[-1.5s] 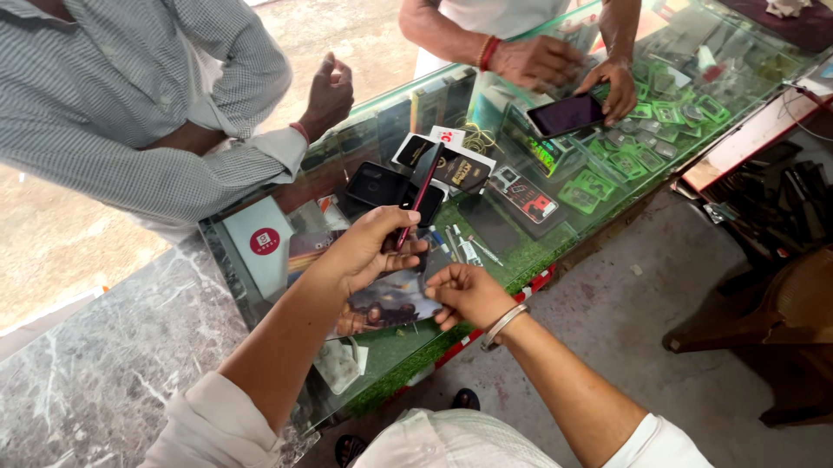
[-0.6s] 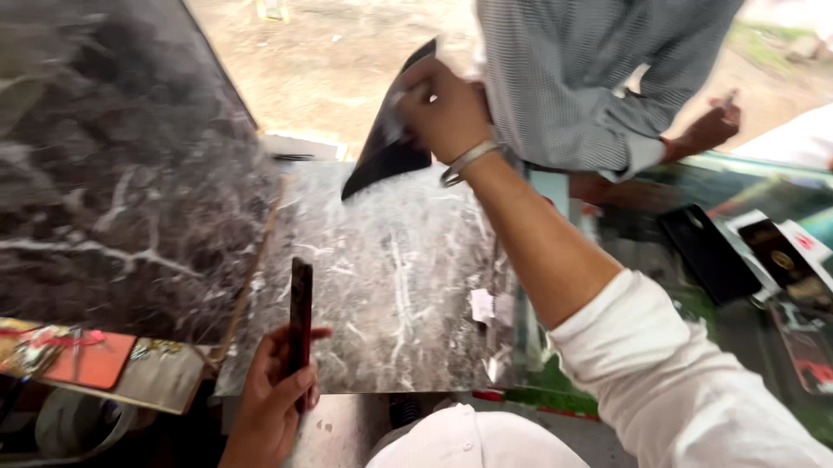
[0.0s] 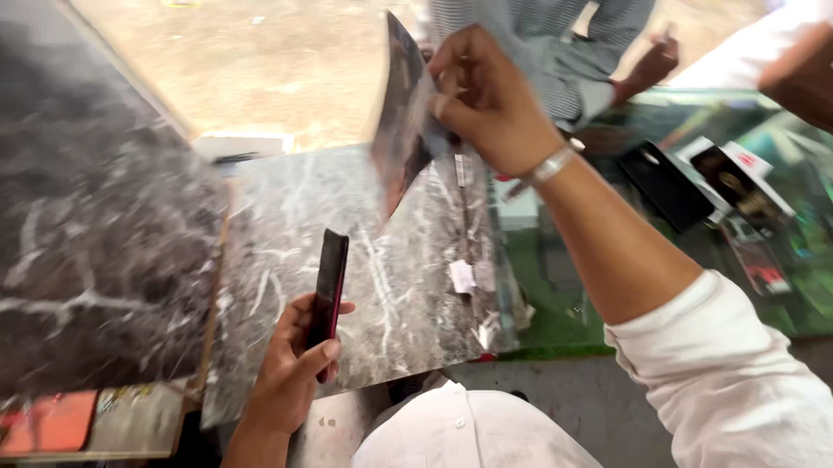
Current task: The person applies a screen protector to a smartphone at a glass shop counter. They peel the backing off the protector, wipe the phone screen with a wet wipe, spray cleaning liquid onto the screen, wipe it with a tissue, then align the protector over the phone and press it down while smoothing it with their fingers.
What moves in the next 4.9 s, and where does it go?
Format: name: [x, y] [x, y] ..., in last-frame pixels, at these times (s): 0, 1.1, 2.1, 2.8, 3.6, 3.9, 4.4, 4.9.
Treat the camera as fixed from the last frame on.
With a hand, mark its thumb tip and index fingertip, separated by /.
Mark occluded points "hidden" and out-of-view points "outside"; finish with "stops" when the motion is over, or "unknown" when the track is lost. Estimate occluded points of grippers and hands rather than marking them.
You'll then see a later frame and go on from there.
black smartphone with red edges: [329, 299] [614, 268] [604, 269] stops
printed work mat: [401, 117] [602, 273] stops
small white wipe with zigzag edges: [461, 276] [461, 276] [461, 276] [458, 274] [518, 346] [561, 387] outside outside
left hand: [333, 342]/[326, 296] [590, 306]/[593, 236] [461, 341]/[454, 330] [463, 270]/[457, 273] [508, 355]/[509, 340] [556, 389]/[567, 372] outside/[776, 458] outside
right hand: [437, 109]/[443, 76] [709, 306]/[732, 292] [685, 268]/[687, 256] [689, 260]/[694, 251] [510, 330]/[495, 291] [563, 395]/[565, 378] outside outside

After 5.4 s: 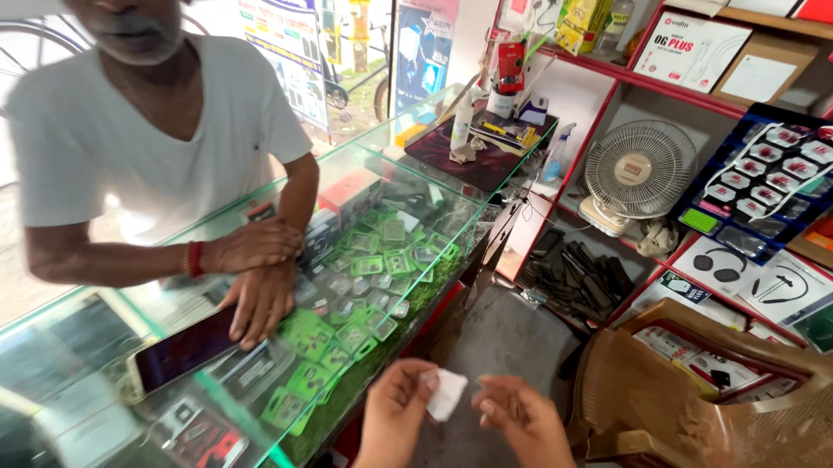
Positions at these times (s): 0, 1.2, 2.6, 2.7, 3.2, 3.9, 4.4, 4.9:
small white wipe with zigzag edges: [445, 393] [356, 267] outside outside outside outside hidden outside
white spray bottle with green label: [462, 124] [463, 110] outside outside outside outside outside outside
left hand: [431, 377]/[434, 368] [349, 268]/[343, 267] outside outside outside outside outside outside
right hand: [489, 406]/[486, 381] [441, 99]/[464, 70] outside outside outside outside outside outside

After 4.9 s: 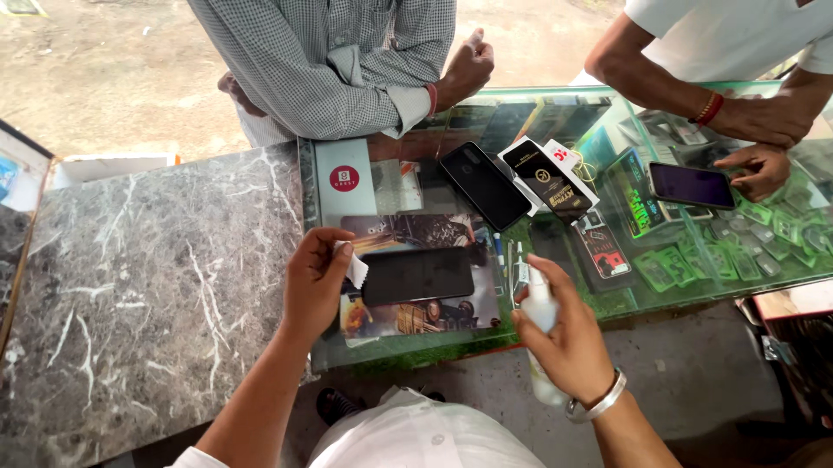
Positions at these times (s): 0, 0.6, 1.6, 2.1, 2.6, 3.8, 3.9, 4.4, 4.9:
small white wipe with zigzag edges: [354, 268] [350, 263] [380, 294] [436, 275] [451, 274] [378, 280] [420, 271] [411, 293] [438, 283]
white spray bottle with green label: [543, 338] [525, 343] [585, 246] stops
left hand: [348, 247]/[350, 239] [342, 245]/[344, 236] [371, 293]/[377, 265] [360, 290]/[357, 250] [366, 321]/[362, 237] [355, 315]/[364, 238] [367, 318]/[361, 238] [358, 318]/[358, 236] [341, 304]/[356, 236]
right hand: [515, 318]/[526, 262] [499, 333]/[530, 258] [379, 310]/[388, 288] [424, 292]/[447, 273] [417, 303]/[449, 258] [363, 316]/[374, 277] [402, 300]/[415, 265] [398, 323]/[401, 285] [423, 308]/[426, 270]

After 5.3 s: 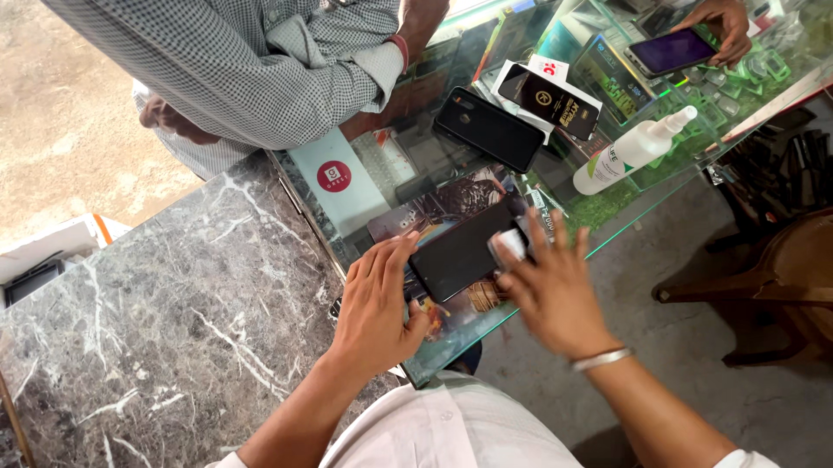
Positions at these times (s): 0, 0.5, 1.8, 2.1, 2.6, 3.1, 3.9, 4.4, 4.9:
small white wipe with zigzag edges: [508, 246] [522, 238] [501, 214] [482, 222] [489, 222] [493, 219] [476, 234] [504, 211] [484, 222]
left hand: [412, 304]/[409, 234] [412, 304]/[411, 234] [423, 302]/[410, 237] stops
right hand: [499, 280]/[488, 240] [501, 279]/[497, 239] [488, 250]/[487, 215] [477, 250]/[473, 215] [479, 255]/[476, 218] [479, 256]/[478, 217] [479, 261]/[476, 227] [485, 241]/[483, 202] [477, 252]/[471, 212]

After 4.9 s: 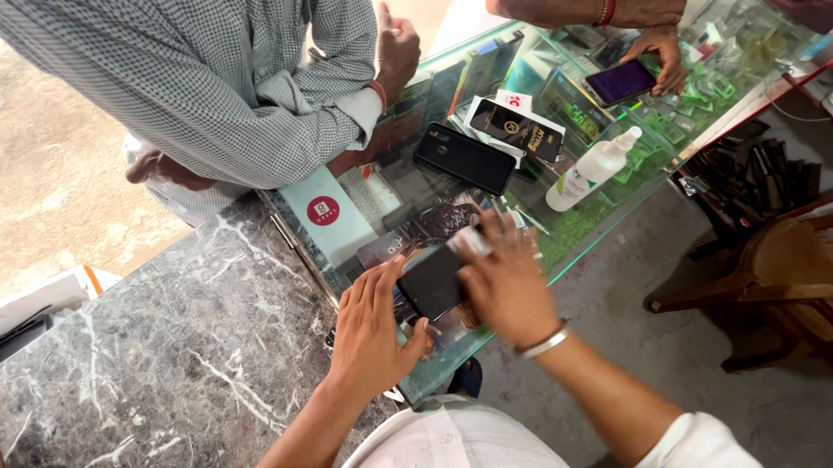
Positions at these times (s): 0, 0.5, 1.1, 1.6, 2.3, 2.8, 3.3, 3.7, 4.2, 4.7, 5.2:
small white wipe with zigzag edges: [467, 243] [474, 234] [494, 240] [454, 294] [453, 292] [487, 271] [493, 274] [478, 294] [490, 289] [483, 305] [481, 310]
right hand: [463, 272]/[454, 235] [473, 256]/[468, 222] [491, 268]/[493, 227] [461, 333]/[449, 289] [465, 327]/[453, 290] [487, 302]/[476, 266] [490, 305]/[480, 275] [491, 316]/[478, 283] [493, 318]/[484, 283] [491, 327]/[479, 290] [487, 320]/[492, 297]

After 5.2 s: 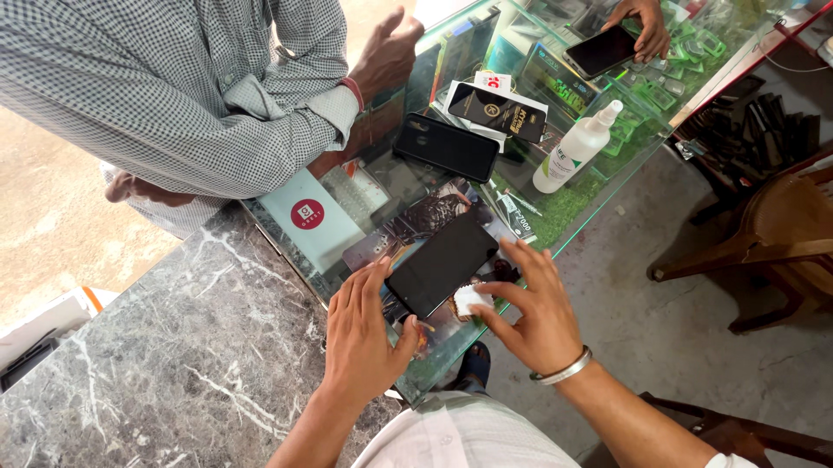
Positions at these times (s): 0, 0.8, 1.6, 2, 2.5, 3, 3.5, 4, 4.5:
small white wipe with zigzag edges: [472, 300] [458, 239] [402, 273] [398, 273] [402, 281] [412, 313] [439, 279] [452, 253] [441, 262]
left hand: [408, 320]/[381, 259] [410, 320]/[382, 260] [414, 325]/[382, 256] [408, 325]/[380, 255] [428, 343]/[381, 259] [438, 361]/[375, 258] stops
right hand: [479, 310]/[482, 286] [483, 259]/[481, 223] [419, 308]/[409, 263] [413, 314]/[399, 273] [430, 323]/[411, 287] [442, 329]/[416, 292] [457, 306]/[431, 271] [468, 287]/[448, 252] [462, 296]/[447, 259]

